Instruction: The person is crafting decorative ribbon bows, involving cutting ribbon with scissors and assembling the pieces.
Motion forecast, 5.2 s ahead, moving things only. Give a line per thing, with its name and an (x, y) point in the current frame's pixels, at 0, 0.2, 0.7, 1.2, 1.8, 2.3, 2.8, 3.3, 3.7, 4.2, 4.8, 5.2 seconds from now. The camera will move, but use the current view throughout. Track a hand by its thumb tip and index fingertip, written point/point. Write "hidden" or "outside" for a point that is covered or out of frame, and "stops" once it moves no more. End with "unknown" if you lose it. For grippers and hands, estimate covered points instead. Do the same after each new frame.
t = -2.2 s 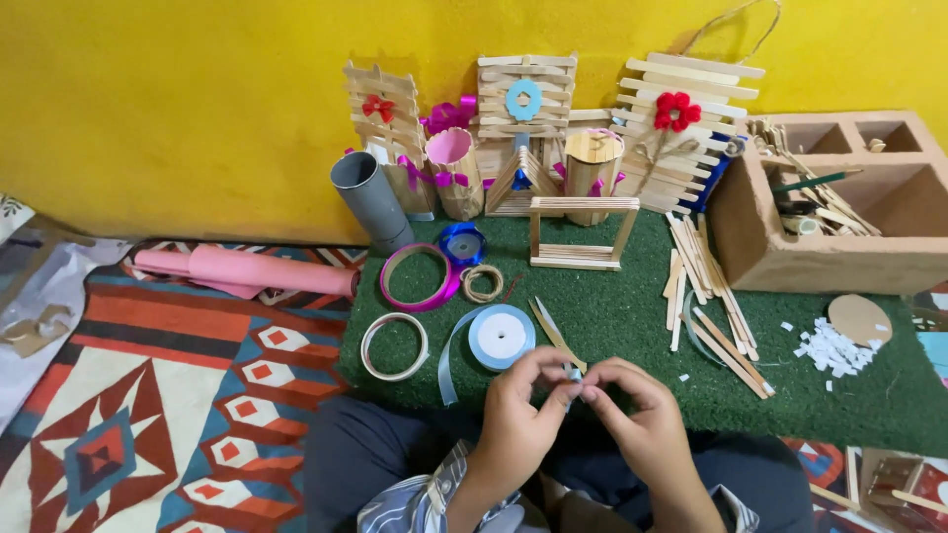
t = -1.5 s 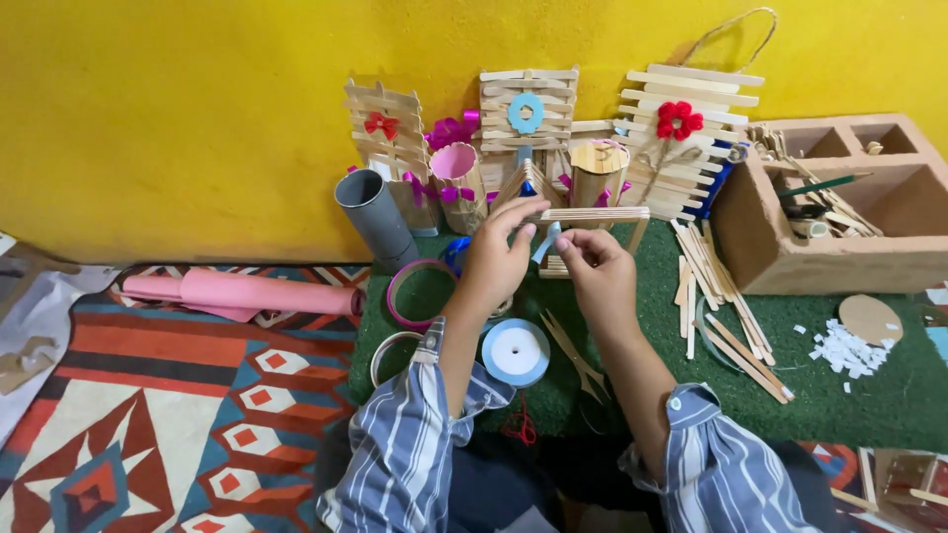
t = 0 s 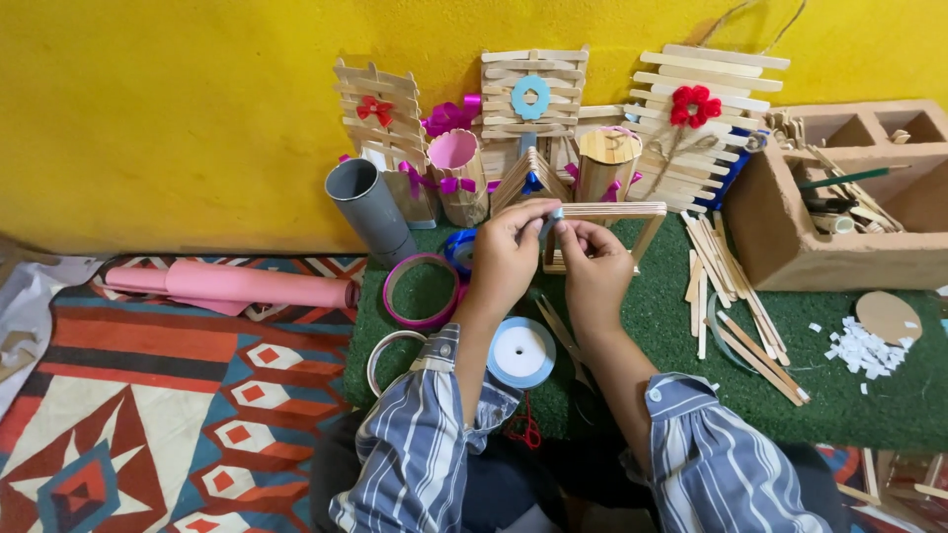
rectangular popsicle stick frame: (604, 237) (604, 237) (604, 237) (604, 237) (604, 237) (604, 237) (593, 239) (579, 242) stops
right hand: (562, 227)/(560, 226) (563, 229)/(559, 228) (569, 235)/(563, 230) (677, 291)/(668, 289) (713, 338)/(702, 334) (708, 340)/(698, 338) (589, 242)/(590, 211) (560, 224)/(562, 217) (567, 232)/(563, 223) (566, 231)/(563, 219) (562, 223)/(562, 216) (573, 232)/(567, 202)

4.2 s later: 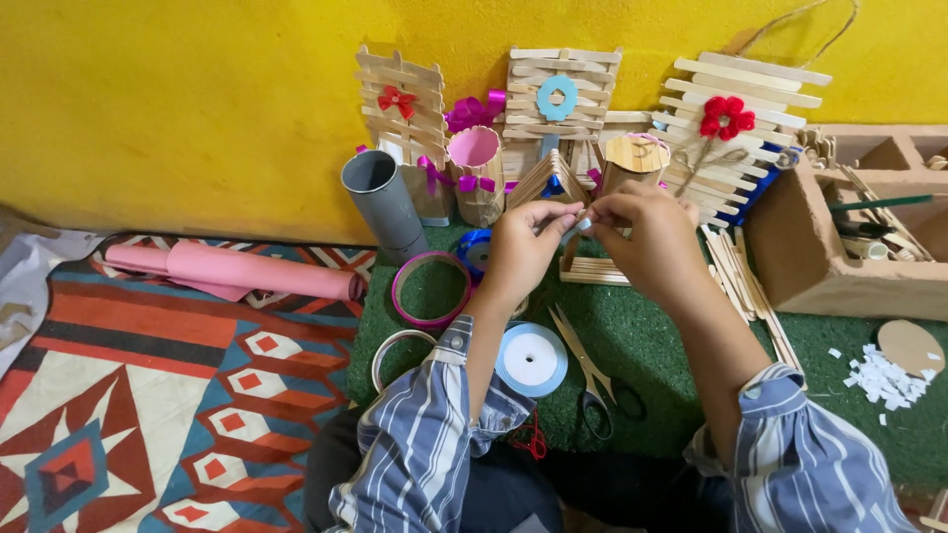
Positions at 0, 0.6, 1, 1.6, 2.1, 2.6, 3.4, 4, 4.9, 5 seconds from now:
rectangular popsicle stick frame: (606, 247) (607, 246) (610, 244) (625, 243) (633, 238) (648, 243) (636, 249) stops
black-handled scissors: (588, 369) (588, 369) (588, 369) (588, 369) (588, 369) (588, 369) (616, 361) (620, 368) (631, 360) (631, 360)
left hand: (571, 221)/(578, 207) (565, 222)/(578, 206) (561, 230)/(577, 202) (576, 230)/(575, 185) (569, 236)/(565, 233) (554, 285)/(553, 265) (474, 377)/(474, 353) (474, 443)/(484, 409) (652, 431)/(657, 396) (644, 413)/(648, 406)
right hand: (592, 233)/(590, 221) (590, 225)/(591, 218) (602, 234)/(600, 203) (671, 231)/(659, 204) (679, 226)/(673, 195) (720, 250)/(704, 198) (628, 407)/(631, 377) (615, 417)/(614, 397) (653, 430)/(653, 411) (655, 424)/(656, 411)

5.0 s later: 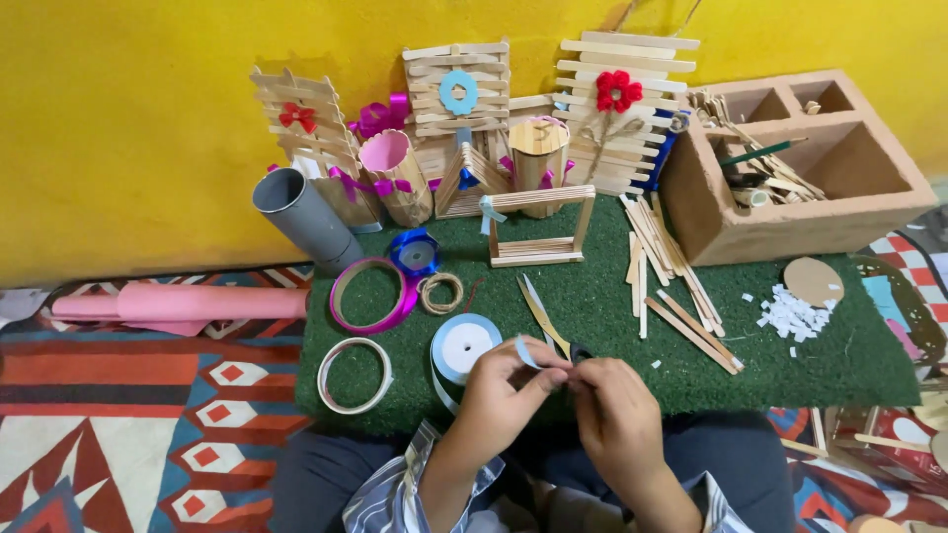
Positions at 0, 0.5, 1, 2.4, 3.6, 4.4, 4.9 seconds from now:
black-handled scissors: (552, 333) (552, 333) (552, 333) (552, 333) (554, 336) (609, 394) (594, 431)
white tape roll: (354, 375) (354, 375) (354, 375) (354, 375) (497, 386) (506, 397) (518, 418)
light blue ribbon spool: (467, 348) (489, 341) (470, 346) stops
light blue ribbon strip: hidden hidden hidden (601, 321) (631, 335) stops
left hand: (564, 378)/(566, 371) (531, 347)/(525, 350) (436, 347)/(433, 348) (456, 365)/(448, 340) (496, 423)/(503, 400) (510, 410)/(518, 374) (522, 438)/(532, 410)
right hand: (577, 387)/(573, 374) (623, 371)/(621, 363) (669, 360)/(668, 353) (626, 342)/(625, 326) (562, 393)/(569, 359) (643, 448)/(610, 391) (616, 480)/(595, 428)

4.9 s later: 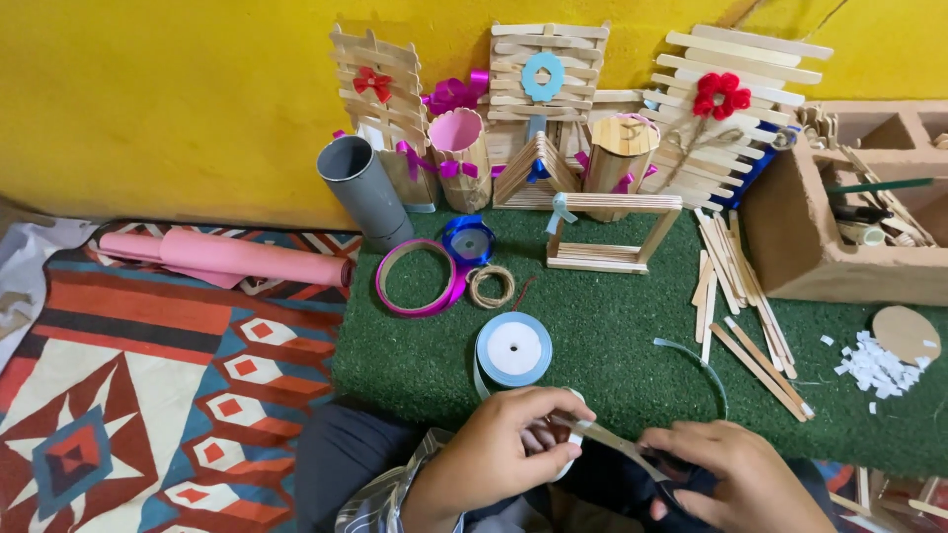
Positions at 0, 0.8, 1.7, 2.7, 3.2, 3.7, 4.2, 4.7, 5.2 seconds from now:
black-handled scissors: (638, 455) (649, 383) (603, 349) stops
white tape roll: (567, 434) (550, 433) (515, 378) (450, 345) stops
light blue ribbon strip: (704, 366) (704, 366) (704, 366) (635, 424) (626, 433) (628, 426) (619, 420) (624, 434) (612, 432)
small white tape piece: hidden hidden hidden (668, 403) (668, 396) (675, 388) (731, 375) (676, 393) (742, 391)
left hand: (570, 456)/(584, 427) (548, 444)/(566, 399) (530, 420)/(497, 326) (607, 440)/(623, 411) (612, 433)/(605, 440) (626, 425)/(616, 423) (609, 421)/(608, 417) (619, 432)/(615, 417) (608, 421)/(609, 411)
right hand: (655, 509)/(639, 451) (658, 434)/(689, 390) (683, 429)/(690, 419) (645, 432)/(671, 413) (628, 427)/(667, 403) (634, 420)/(672, 396) (687, 396)/(724, 381) (637, 423)/(675, 401) (698, 404)/(740, 399)

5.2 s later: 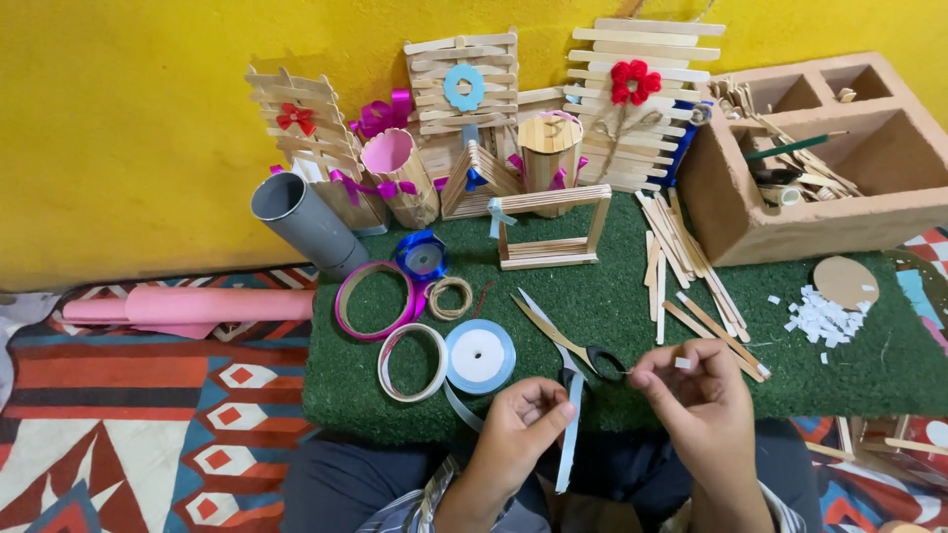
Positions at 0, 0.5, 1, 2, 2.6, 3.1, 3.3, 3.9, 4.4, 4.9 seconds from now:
light blue ribbon strip: (572, 422) (570, 421) (587, 439) (558, 415) (556, 403) (552, 408) (570, 414) (573, 405) (551, 398) (544, 394)
small white tape piece: (683, 363) (656, 366) (648, 372) hidden (614, 390) (636, 380) (615, 389) (668, 368) hidden hidden
left hand: (568, 412)/(569, 402) (566, 412)/(564, 404) (583, 433)/(583, 427) (551, 397)/(547, 387) (565, 416)/(560, 408) (568, 419)/(565, 409) (574, 428)/(567, 419) (565, 417)/(560, 408) (549, 401)/(547, 396) (540, 395)/(531, 385)
right hand: (646, 382)/(682, 371) (623, 390)/(655, 378) (615, 398)/(649, 382) (769, 352)/(841, 336) (585, 423)/(613, 398) (601, 416)/(633, 389) (583, 423)/(616, 396) (634, 390)/(665, 377) (818, 325)/(855, 341) (645, 395)/(678, 383)

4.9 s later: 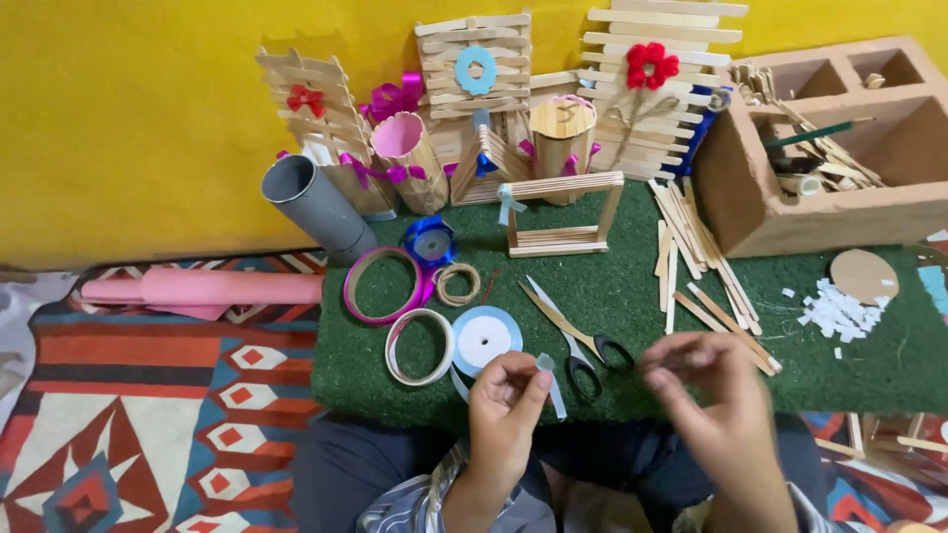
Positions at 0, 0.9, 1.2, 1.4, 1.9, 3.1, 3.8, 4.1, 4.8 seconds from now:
light blue ribbon strip: (551, 379) (537, 376) (560, 390) (581, 395) (578, 386) (570, 389) (567, 389) (575, 375) (577, 373)
small white tape piece: hidden hidden hidden hidden (656, 381) (628, 374) (619, 377) (639, 365) (582, 411)
left hand: (546, 380)/(538, 370) (534, 373)/(526, 365) (553, 389)/(546, 382) (558, 394)/(553, 387) (565, 396)/(560, 374) (566, 397)/(557, 360) stops
right hand: (654, 381)/(689, 369) (844, 327)/(869, 337) (869, 322)/(918, 342) (766, 340)/(836, 346) (619, 407)/(654, 389) (589, 404)/(628, 384) (588, 409)/(619, 385) (608, 394)/(636, 375) (587, 418)/(589, 420)

